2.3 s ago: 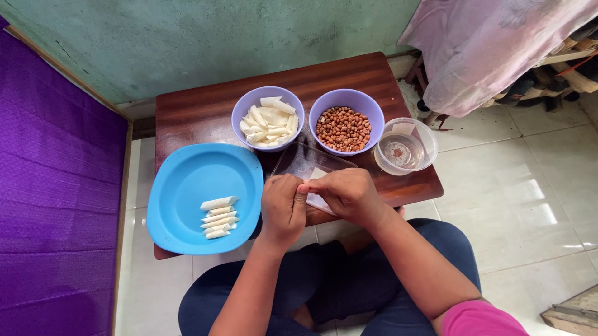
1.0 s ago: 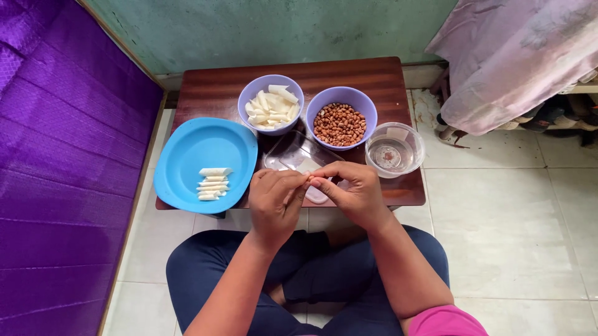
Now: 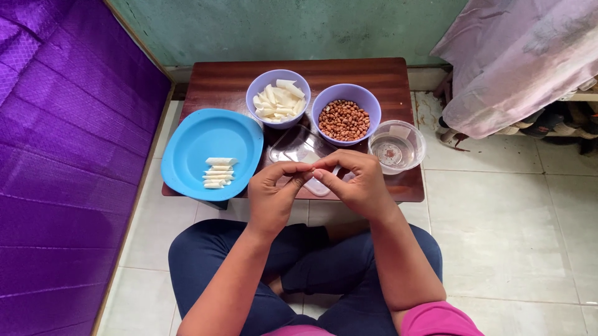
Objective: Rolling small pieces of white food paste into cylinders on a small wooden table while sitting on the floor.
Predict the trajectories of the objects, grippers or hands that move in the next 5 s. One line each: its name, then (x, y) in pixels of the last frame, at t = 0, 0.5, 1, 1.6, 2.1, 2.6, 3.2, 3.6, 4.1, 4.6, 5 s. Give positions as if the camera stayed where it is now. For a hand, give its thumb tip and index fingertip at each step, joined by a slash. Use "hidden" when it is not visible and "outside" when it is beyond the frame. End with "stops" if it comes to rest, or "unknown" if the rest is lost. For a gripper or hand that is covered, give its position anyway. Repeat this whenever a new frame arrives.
left hand: (317, 173)/(314, 166) (306, 167)/(312, 167) (308, 172)/(310, 168) (311, 177)/(304, 160) (315, 173)/(313, 171) (308, 169)/(308, 170) (305, 167)/(307, 169) (311, 169)/(310, 171) (321, 173)/(315, 170) (314, 163)/(309, 163) (315, 167)/(310, 166)
right hand: (314, 171)/(314, 171) (315, 173)/(315, 170) (315, 174)/(317, 169) (313, 173)/(316, 171) (314, 171)/(314, 169) (312, 179)/(323, 180) (313, 181)/(332, 137) (313, 186)/(313, 169) (319, 174)/(319, 166) (319, 179)/(326, 179) (317, 179)/(322, 177)

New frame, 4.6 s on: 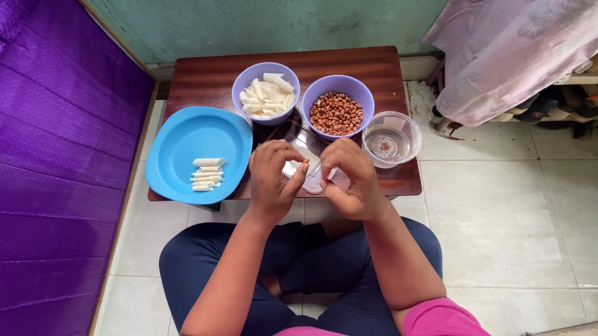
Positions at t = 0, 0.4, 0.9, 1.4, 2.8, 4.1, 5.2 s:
left hand: (309, 162)/(303, 162) (311, 166)/(305, 166) (311, 170)/(307, 167) (312, 172)/(308, 167) (286, 166)/(285, 156) (268, 154)/(273, 148) (308, 169)/(307, 157)
right hand: (315, 179)/(322, 179) (313, 180)/(317, 177) (308, 171)/(315, 165) (310, 171)/(315, 173) (330, 155)/(326, 151) (284, 159)/(281, 153) (313, 172)/(311, 171)

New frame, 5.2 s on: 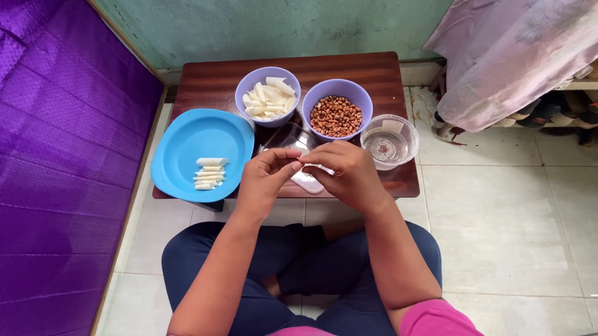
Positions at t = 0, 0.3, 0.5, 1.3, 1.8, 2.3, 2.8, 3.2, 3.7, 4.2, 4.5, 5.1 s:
single peanut: (299, 161) (308, 166) (311, 166) (308, 167) (307, 167) (304, 166) hidden hidden hidden (305, 159) stops
left hand: (301, 165)/(301, 154) (313, 169)/(309, 158) (313, 166)/(311, 161) (310, 170)/(308, 164) (307, 170)/(307, 163) (299, 171)/(303, 164) (299, 172)/(302, 167) (299, 172)/(302, 168) (273, 177)/(278, 172) (198, 156)/(208, 153) (199, 156)/(209, 152) (206, 155)/(210, 149)
right hand: (305, 167)/(302, 165) (313, 169)/(312, 171) (314, 166)/(315, 169) (316, 165)/(315, 166) (312, 166)/(311, 168) (312, 167)/(310, 166) (311, 168)/(310, 168) (312, 169)/(309, 168) (293, 168)/(287, 161) (228, 156)/(220, 149) (231, 153)/(223, 148) (224, 152)/(220, 150)

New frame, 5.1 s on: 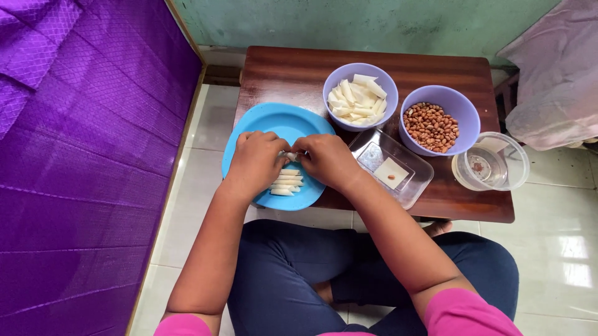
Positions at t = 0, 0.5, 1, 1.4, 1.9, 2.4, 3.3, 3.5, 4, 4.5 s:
white rolled pastry wrapper: (291, 156) (323, 155) (389, 173) (413, 174) (419, 179) (408, 177) (412, 170) (413, 168) (423, 168) (432, 174)
left hand: (283, 158)/(287, 152) (317, 158)/(320, 157) (383, 178)/(384, 171) (399, 175)/(396, 162) (406, 177)/(399, 161) (393, 176)/(383, 159) (402, 168)/(389, 155) (403, 167)/(387, 155) (410, 174)/(394, 155) (416, 178)/(405, 162)
right hand: (302, 157)/(298, 154) (332, 156)/(331, 146) (404, 185)/(405, 180) (426, 186)/(427, 184) (429, 191)/(430, 190) (416, 188)/(418, 187) (414, 179)/(419, 182) (419, 179)/(422, 181) (432, 177)/(435, 176) (441, 184)/(440, 185)

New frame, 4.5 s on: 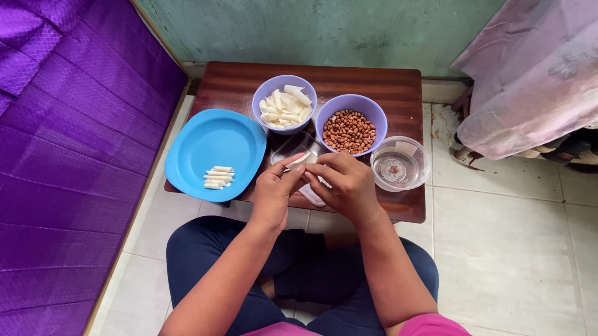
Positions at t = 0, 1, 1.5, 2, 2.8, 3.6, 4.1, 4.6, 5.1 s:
white rolled pastry wrapper: (301, 161) (311, 178) stops
left hand: (303, 167)/(301, 154) (309, 171)/(312, 169) (310, 176)/(313, 170) (311, 176)/(310, 167) (313, 178)/(314, 172) (318, 181)/(316, 173) (313, 177)/(314, 176) (314, 183)/(314, 180) (317, 177)/(315, 174)
right hand: (309, 169)/(307, 169) (321, 170)/(322, 168) (320, 170)/(321, 168) (318, 173)/(319, 169) (318, 176)/(318, 172) (318, 177)/(318, 174) (319, 177)/(319, 175) (319, 181)/(319, 179) (318, 182)/(315, 169)

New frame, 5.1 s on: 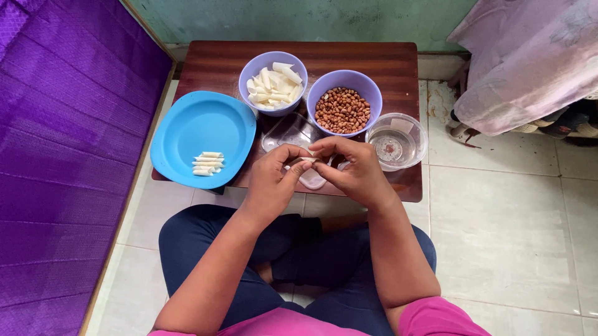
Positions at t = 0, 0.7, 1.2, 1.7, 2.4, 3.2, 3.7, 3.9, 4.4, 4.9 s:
white rolled pastry wrapper: (307, 160) (313, 162) (310, 163) (310, 162) (309, 159) (308, 161) (310, 162) (307, 160) (292, 150) (288, 154)
left hand: (312, 161)/(311, 157) (316, 163)/(314, 160) (316, 164)/(316, 163) (315, 167)/(314, 164) (311, 164)/(310, 156) (313, 166)/(308, 158) (309, 169)/(311, 164) (308, 167)/(310, 161) (300, 161)/(295, 145) (304, 161)/(294, 145)
right hand: (314, 165)/(311, 152) (320, 166)/(316, 143) (316, 169)/(313, 146) (314, 168)/(313, 146) (311, 174)/(310, 139) (309, 175)/(306, 137) (310, 170)/(311, 135) (310, 166)/(313, 132) (300, 159)/(301, 149) (297, 162)/(300, 155)

